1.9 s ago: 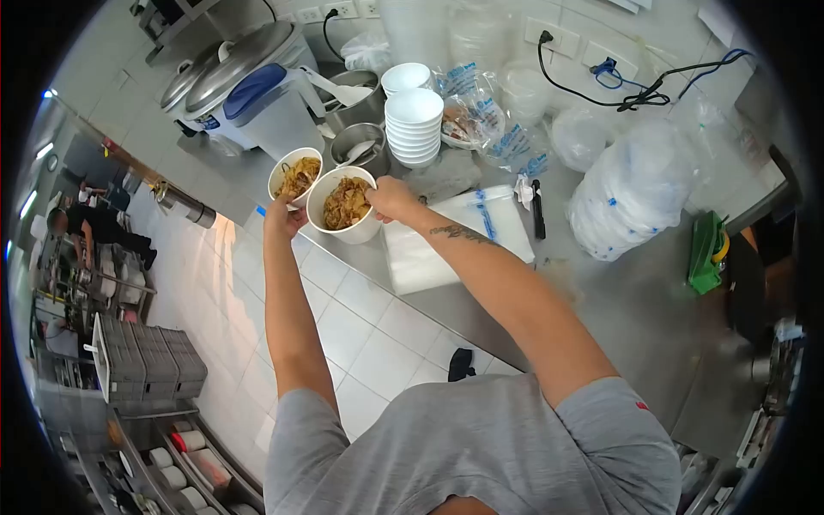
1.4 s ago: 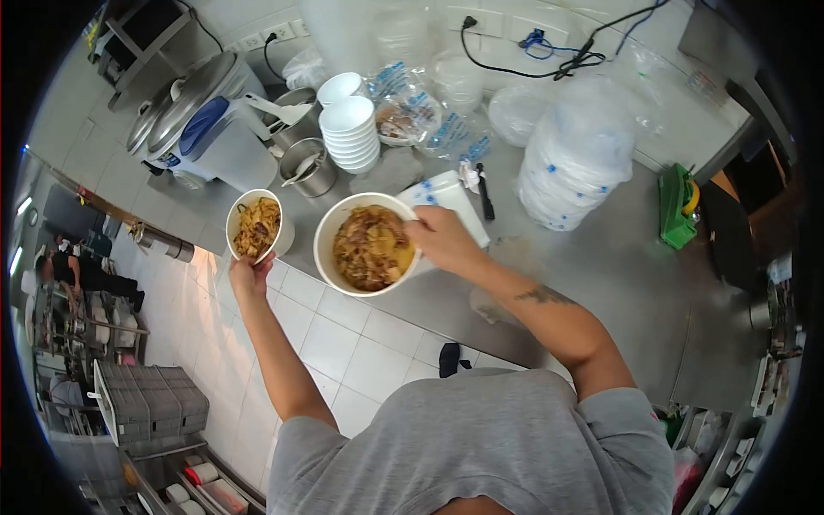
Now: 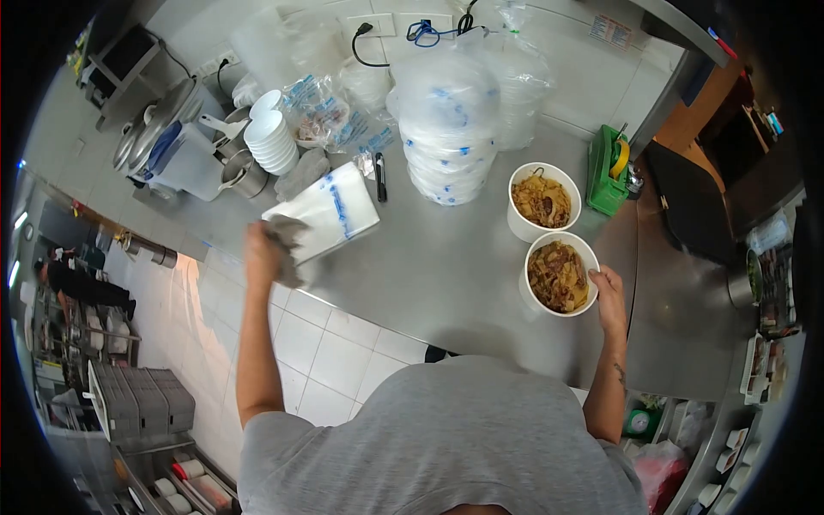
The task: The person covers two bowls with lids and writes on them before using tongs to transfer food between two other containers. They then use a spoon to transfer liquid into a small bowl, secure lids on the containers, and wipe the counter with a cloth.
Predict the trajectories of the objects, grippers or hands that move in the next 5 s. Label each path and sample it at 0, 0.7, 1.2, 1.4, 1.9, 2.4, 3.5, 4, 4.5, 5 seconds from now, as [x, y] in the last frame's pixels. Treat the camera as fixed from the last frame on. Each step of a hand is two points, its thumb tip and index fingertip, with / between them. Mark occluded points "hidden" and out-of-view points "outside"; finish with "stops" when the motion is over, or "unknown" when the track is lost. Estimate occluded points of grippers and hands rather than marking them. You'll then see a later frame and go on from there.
white paper bowl of noodles: [542, 201] [542, 201] [542, 201] [542, 201] [542, 201] [542, 229] [521, 245] stops
white paper bowl of noodles: [560, 274] [501, 273] [461, 259] [451, 248] [423, 213] stops
beige rag: [286, 248] [234, 218] stops
gray cloth: [303, 174] [303, 174] [441, 219] [406, 250] [416, 273] [485, 244] [368, 247] stops
clear plastic lid: hidden hidden hidden hidden hidden hidden hidden [494, 33] [521, 235] [519, 244]
left hand: [266, 239]/[266, 227] [291, 125]/[291, 115] [425, 221]/[436, 211] [403, 262]/[405, 247] [428, 280]/[419, 272] [483, 239]/[474, 224] [357, 253]/[365, 238] [398, 219]/[401, 211] [486, 207]/[490, 194] [490, 231]/[504, 200]
right hand: [592, 270]/[586, 276] [530, 248]/[526, 257] [492, 228]/[498, 239] [489, 234]/[485, 250] [483, 255]/[488, 253] [573, 224]/[563, 221] [497, 63]/[498, 56] [525, 48]/[530, 47] [559, 254]/[562, 236] [549, 219]/[543, 218]

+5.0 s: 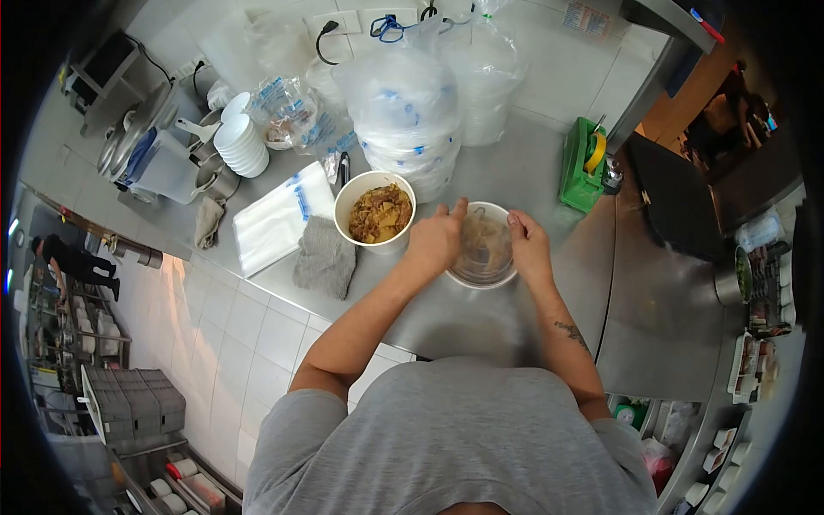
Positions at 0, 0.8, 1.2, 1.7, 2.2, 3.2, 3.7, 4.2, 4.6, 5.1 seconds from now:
white paper bowl of noodles: [482, 247] [530, 251] [604, 269] [609, 268] stops
white paper bowl of noodles: [376, 211] [376, 211] [376, 211] [376, 211] [376, 211] [376, 211] [376, 211] [423, 245] [463, 263] [493, 244]
clear plastic lid: [482, 243] [529, 248] [611, 268] [615, 267] stops
clear plastic lid: hidden hidden hidden hidden hidden [291, 164] [354, 205] [419, 244] [467, 265] [497, 244]
left hand: [447, 232]/[462, 199] [480, 78]/[489, 71] [476, 76]/[476, 65] [470, 46]/[475, 41] [509, 53]/[503, 42] [283, 223]/[284, 207] [356, 215]/[355, 205] [389, 222]/[398, 203] [427, 243]/[425, 222] [473, 206]/[465, 195]
right hand: [511, 218]/[506, 217] [568, 236]/[564, 222] [641, 269]/[642, 258] [645, 273]/[647, 264] [542, 101]/[534, 92] [506, 48]/[517, 57] [407, 174]/[420, 186] [440, 204]/[444, 210] [492, 233]/[491, 223] [562, 237]/[558, 229]

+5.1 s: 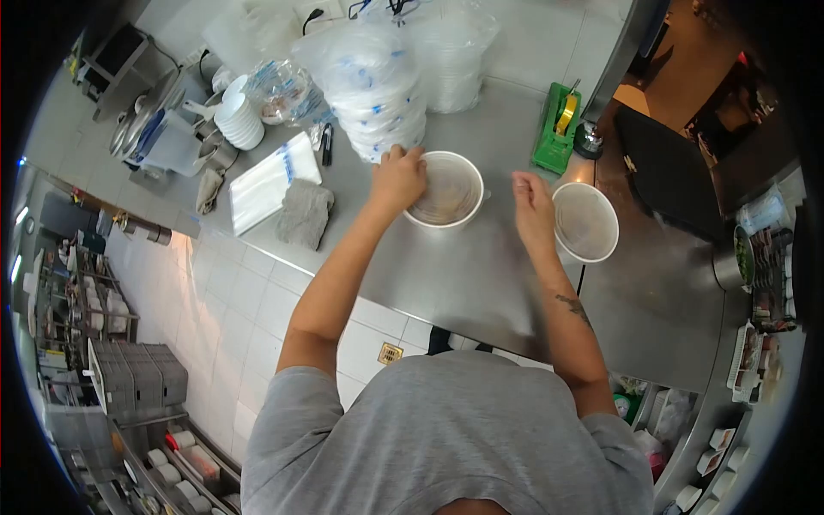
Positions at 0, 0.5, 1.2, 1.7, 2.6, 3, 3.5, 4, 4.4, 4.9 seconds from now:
white paper bowl of noodles: [443, 191] [440, 187] [440, 187] [440, 187] [440, 187] [449, 174] stops
clear plastic lid: [443, 188] [439, 183] [439, 183] [439, 183] [439, 183] [449, 171] stops
left hand: [424, 155]/[420, 148] [560, 125]/[549, 131] [525, 268]/[522, 263] [489, 246]/[479, 247] [397, 210]/[397, 189] [399, 188]/[407, 180] [562, 128]/[552, 135] [535, 263]/[530, 260] [520, 258]/[511, 258] [425, 214]/[419, 225]
right hand: [514, 183]/[513, 178] [569, 173]/[558, 172] [559, 145]/[554, 143] [538, 136]/[535, 130] [497, 157]/[493, 156] [494, 164]/[490, 175] [570, 142]/[556, 146] [562, 143]/[556, 145] [542, 139]/[540, 141] [465, 139]/[466, 132]

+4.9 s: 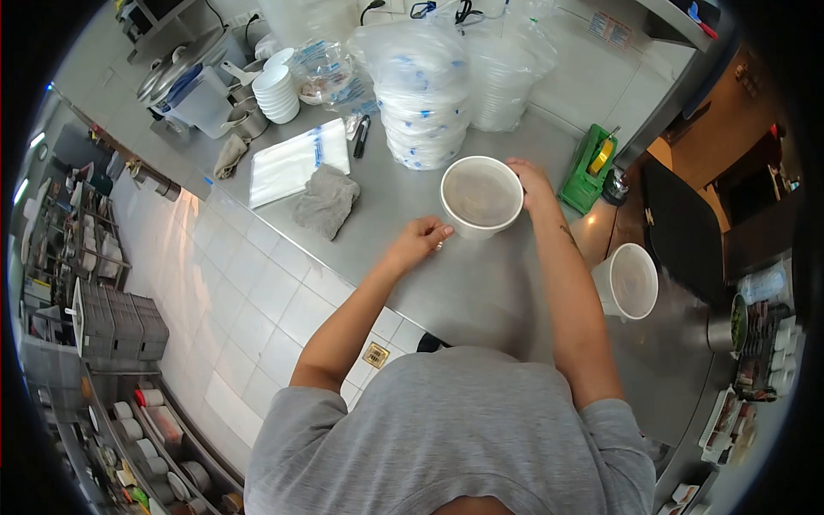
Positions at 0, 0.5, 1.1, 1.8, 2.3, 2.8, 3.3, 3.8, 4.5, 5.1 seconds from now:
white paper bowl of noodles: [627, 282] [627, 282] [625, 278] [553, 252] [553, 252] [553, 252] [544, 245] [542, 242] [530, 244] [530, 244]
white paper bowl of noodles: [482, 197] [482, 197] [477, 180] [463, 181] stops
clear plastic lid: [633, 281] [633, 281] [633, 277] [553, 251] [553, 251] [553, 251] [545, 244] [543, 241] [532, 244] [532, 244]
clear plastic lid: [482, 192] [482, 192] [480, 175] [464, 174] stops
left hand: [452, 227]/[444, 237] [433, 224]/[429, 192] [482, 154]/[470, 163] [590, 195]/[582, 194] [552, 314]/[550, 311] [516, 290]/[508, 294] [504, 260]/[497, 252] [482, 263]/[491, 244] [592, 171]/[583, 170] [544, 331]/[543, 329]
right hand: [502, 162]/[504, 155] [533, 167]/[515, 168] [659, 258]/[663, 249] [605, 191]/[586, 193] [588, 187]/[582, 184] [601, 208]/[606, 197] [567, 244]/[566, 238] [572, 260]/[552, 262] [612, 187]/[589, 189] [590, 186]/[583, 183]

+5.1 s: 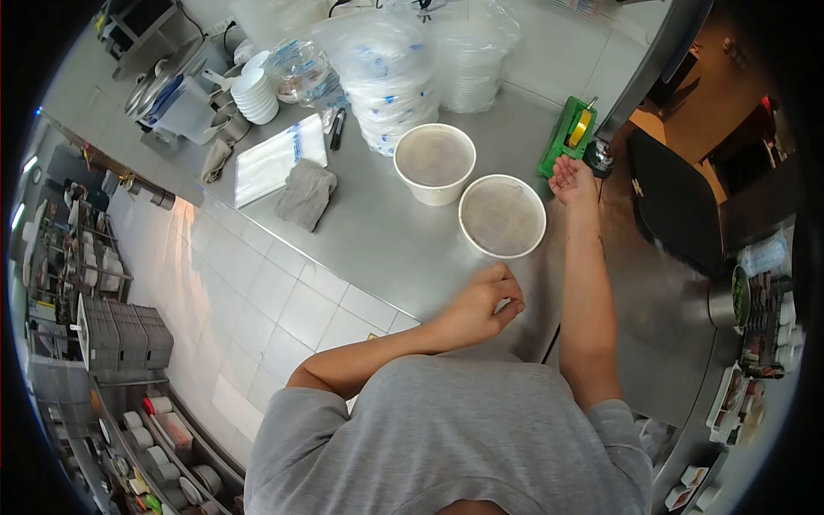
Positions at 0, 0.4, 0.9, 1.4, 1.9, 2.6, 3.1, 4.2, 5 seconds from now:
white paper bowl of noodles: [502, 216] [502, 216] [502, 216] [502, 216] [498, 219] [489, 219] [450, 221] [460, 226] [460, 226]
clear plastic lid: [502, 215] [502, 215] [502, 215] [502, 215] [498, 216] [489, 217] [452, 222] [461, 225] [461, 225]
black marker: [337, 129] [337, 129] [337, 129] [337, 129] [337, 129] [337, 129] [337, 117] [375, 117] [393, 130]
black marker cap: hidden hidden hidden hidden hidden hidden hidden [432, 196] [461, 234]
left hand: [519, 307]/[519, 304] [539, 310]/[536, 308] [527, 303]/[523, 306] [498, 294]/[492, 304] [479, 258]/[468, 254] [458, 252]/[460, 210] [337, 127]/[330, 125] [359, 89]/[385, 111] [412, 130]/[408, 131]
right hand: [569, 158]/[561, 155] [567, 158]/[561, 155] [569, 158]/[563, 154] [549, 141]/[552, 118] [514, 185]/[503, 186] [513, 220]/[510, 224] [462, 208]/[493, 186] [417, 195]/[431, 194] [457, 227]/[461, 227]

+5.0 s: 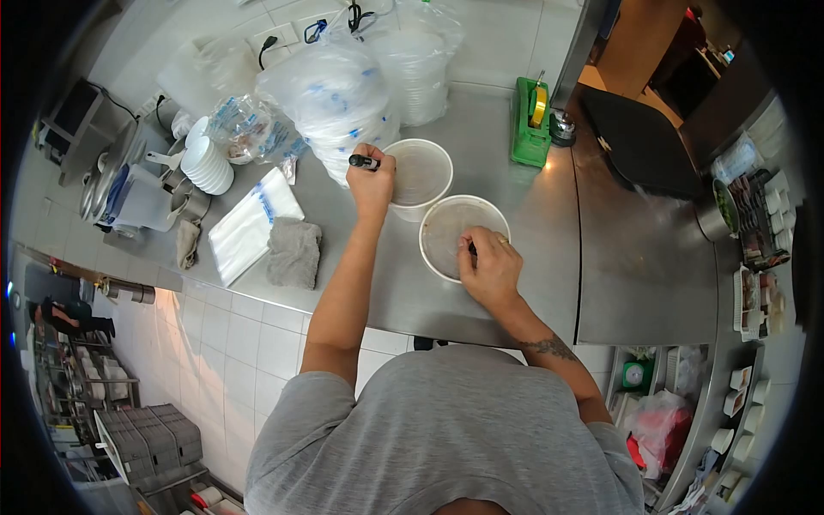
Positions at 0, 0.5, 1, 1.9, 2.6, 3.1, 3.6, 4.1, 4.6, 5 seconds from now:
black marker: [367, 164] [370, 163] [377, 157] [381, 158] [379, 156] [390, 157] [391, 158] [395, 161] [395, 159] [408, 219]
black marker cap: [471, 248] [473, 251] [473, 252] [474, 252] [473, 253] [473, 254] [473, 255] [473, 255] [477, 254] [510, 236]
left hand: [388, 159]/[383, 161] [388, 157]/[384, 160] [396, 155]/[392, 156] [404, 157]/[398, 160] [405, 155]/[399, 159] [415, 152]/[406, 158] [417, 156]/[408, 160] [420, 159]/[413, 161] [420, 156]/[413, 158] [431, 214]/[422, 217]
right hand: [466, 243]/[469, 242] [469, 243]/[469, 242] [468, 246]/[471, 246] [469, 246]/[469, 245] [468, 250]/[470, 248] [468, 248]/[471, 248] [468, 249]/[470, 248] [468, 249]/[470, 248] [469, 248]/[474, 245] [490, 226]/[504, 217]

